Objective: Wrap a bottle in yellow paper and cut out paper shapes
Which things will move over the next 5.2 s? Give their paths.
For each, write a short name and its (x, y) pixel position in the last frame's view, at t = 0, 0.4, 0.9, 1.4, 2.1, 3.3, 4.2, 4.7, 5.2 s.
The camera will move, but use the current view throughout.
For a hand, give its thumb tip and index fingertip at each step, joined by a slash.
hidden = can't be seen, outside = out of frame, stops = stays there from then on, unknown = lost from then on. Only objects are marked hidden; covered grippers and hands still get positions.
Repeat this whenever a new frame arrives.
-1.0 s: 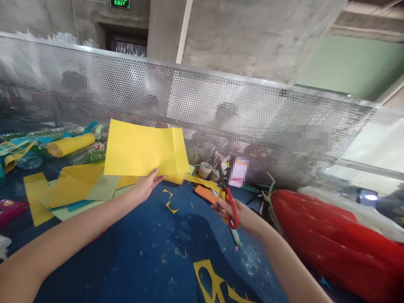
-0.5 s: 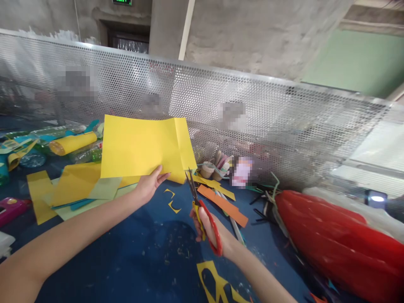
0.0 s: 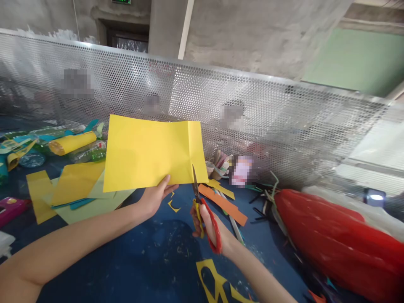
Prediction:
large yellow paper sheet: (155, 153) (154, 154) (154, 154) (153, 155) (159, 159) (160, 164) (160, 164) (156, 164) (156, 166)
left hand: (171, 175)/(171, 169) (171, 175)/(173, 173) (171, 176)/(175, 175) (171, 176)/(175, 177) (174, 182)/(177, 181) (176, 185)/(180, 182) (177, 188)/(180, 186) (176, 187)/(179, 184) (177, 186)/(183, 190)
right hand: (198, 203)/(191, 215) (199, 202)/(190, 215) (199, 202)/(196, 220) (200, 202)/(198, 221) (202, 200)/(194, 217) (203, 202)/(194, 215) (202, 201)/(199, 220) stops

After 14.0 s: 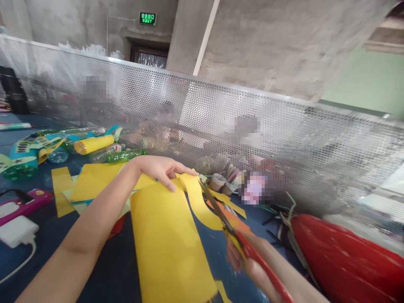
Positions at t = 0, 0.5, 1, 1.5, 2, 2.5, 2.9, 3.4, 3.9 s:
large yellow paper sheet: (169, 244) (128, 200) (109, 199) stops
yellow paper strip: (201, 206) (143, 200) (197, 180) (200, 281) (207, 277) (204, 270) (203, 273) (202, 273) (194, 272)
red and yellow scissors: hidden (247, 248) (231, 244) stops
orange paper strip: (235, 221) (235, 221) (235, 221) (235, 217) (231, 200) (215, 190) (215, 195) stops
left hand: (176, 194)/(201, 175) (131, 167)/(141, 167) (193, 162)/(201, 157) (198, 234)/(211, 225) (195, 225)/(205, 216) (194, 225)/(204, 217) (194, 225)/(204, 217) (194, 224)/(203, 216) (193, 226)/(200, 214)
right hand: (235, 256)/(230, 263) (233, 243)/(243, 260) (243, 222)/(244, 218) (238, 224)/(239, 221) (238, 202)/(237, 200) (227, 203)/(230, 205) (228, 219)/(229, 218) (233, 218)/(237, 226) (233, 202)/(231, 207)

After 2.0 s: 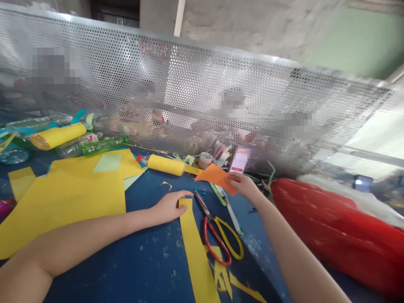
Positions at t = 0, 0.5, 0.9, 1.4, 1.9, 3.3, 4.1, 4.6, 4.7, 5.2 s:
yellow paper strip: (197, 252) (194, 246) (193, 249) (192, 249) (185, 249) (183, 254) stops
red and yellow scissors: (215, 227) (215, 227) (215, 227) (215, 227) (215, 227) (215, 227) (232, 229) (255, 222) (255, 220) (263, 229)
orange paper strip: (217, 178) (201, 171) (202, 175) stops
white marker pen: (221, 191) (221, 191) (221, 191) (216, 188) (209, 190) (185, 197) (183, 194) (182, 194) (181, 194) (190, 204)
left hand: (184, 207)/(194, 196) (183, 207)/(192, 197) (183, 206)/(192, 197) (183, 205)/(191, 196) (182, 207)/(188, 195) (179, 202)/(176, 209) (177, 201)/(176, 208) (178, 201)/(176, 208) (178, 200)/(177, 208) (182, 212)/(184, 213)
right hand: (224, 178)/(223, 176) (214, 179)/(217, 181) (216, 194)/(216, 193) (220, 192)/(224, 199) (218, 179)/(217, 184) (198, 193)/(200, 208) (232, 237)/(235, 223) (257, 226)/(260, 225) (249, 216)/(253, 217) (182, 198)/(187, 206)

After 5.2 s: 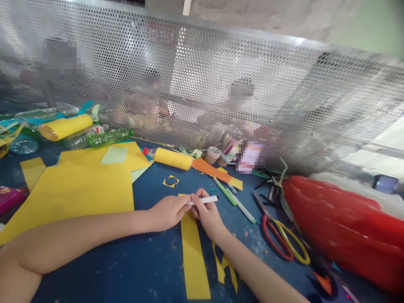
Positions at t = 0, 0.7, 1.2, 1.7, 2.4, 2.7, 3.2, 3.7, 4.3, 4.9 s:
white marker pen: (203, 200) (204, 196) (206, 197) (204, 199) (205, 198) (207, 197) (213, 197) (214, 198) (215, 195) (205, 204)
left hand: (190, 206)/(192, 208) (182, 230)/(192, 222) (186, 229)/(195, 218) (186, 229)/(194, 218) (185, 230)/(195, 217) (185, 229)/(195, 217) (186, 229)/(195, 218) (185, 230)/(195, 218) (193, 231)/(196, 219) (193, 234)/(194, 227)
right hand: (191, 192)/(196, 200) (198, 188)/(199, 193) (199, 190)/(206, 198) (197, 192)/(204, 200) (197, 191)/(204, 199) (201, 190)/(208, 198) (208, 192)/(213, 199) (209, 190)/(216, 199) (211, 183)/(209, 191) (194, 196)/(202, 203)

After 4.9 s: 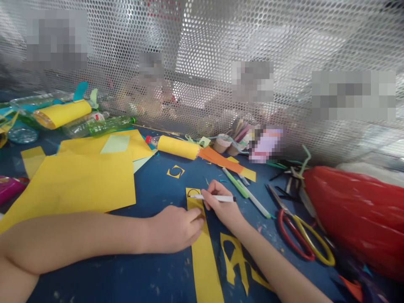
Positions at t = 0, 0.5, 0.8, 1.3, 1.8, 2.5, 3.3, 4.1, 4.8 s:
yellow paper strip: (203, 247) (202, 247) (202, 247) (203, 247) (202, 247) (201, 245) (197, 205) (195, 219) (203, 234)
white marker pen: (214, 198) (213, 198) (213, 198) (224, 194) (223, 194) (228, 192) (229, 184) (214, 193) (218, 192)
left hand: (200, 230)/(200, 222) (200, 230)/(200, 222) (200, 230)/(200, 222) (200, 230)/(203, 220) (200, 229)/(202, 221) (195, 226)/(205, 219) (194, 200)/(194, 192) (195, 195)/(190, 199) (192, 216)/(197, 211)
right hand: (201, 189)/(210, 196) (199, 190)/(209, 197) (200, 190)/(210, 197) (215, 186)/(224, 194) (214, 187)/(224, 195) (219, 180)/(228, 192) (218, 177)/(219, 176) (203, 193)/(205, 185) (209, 184)/(211, 187)

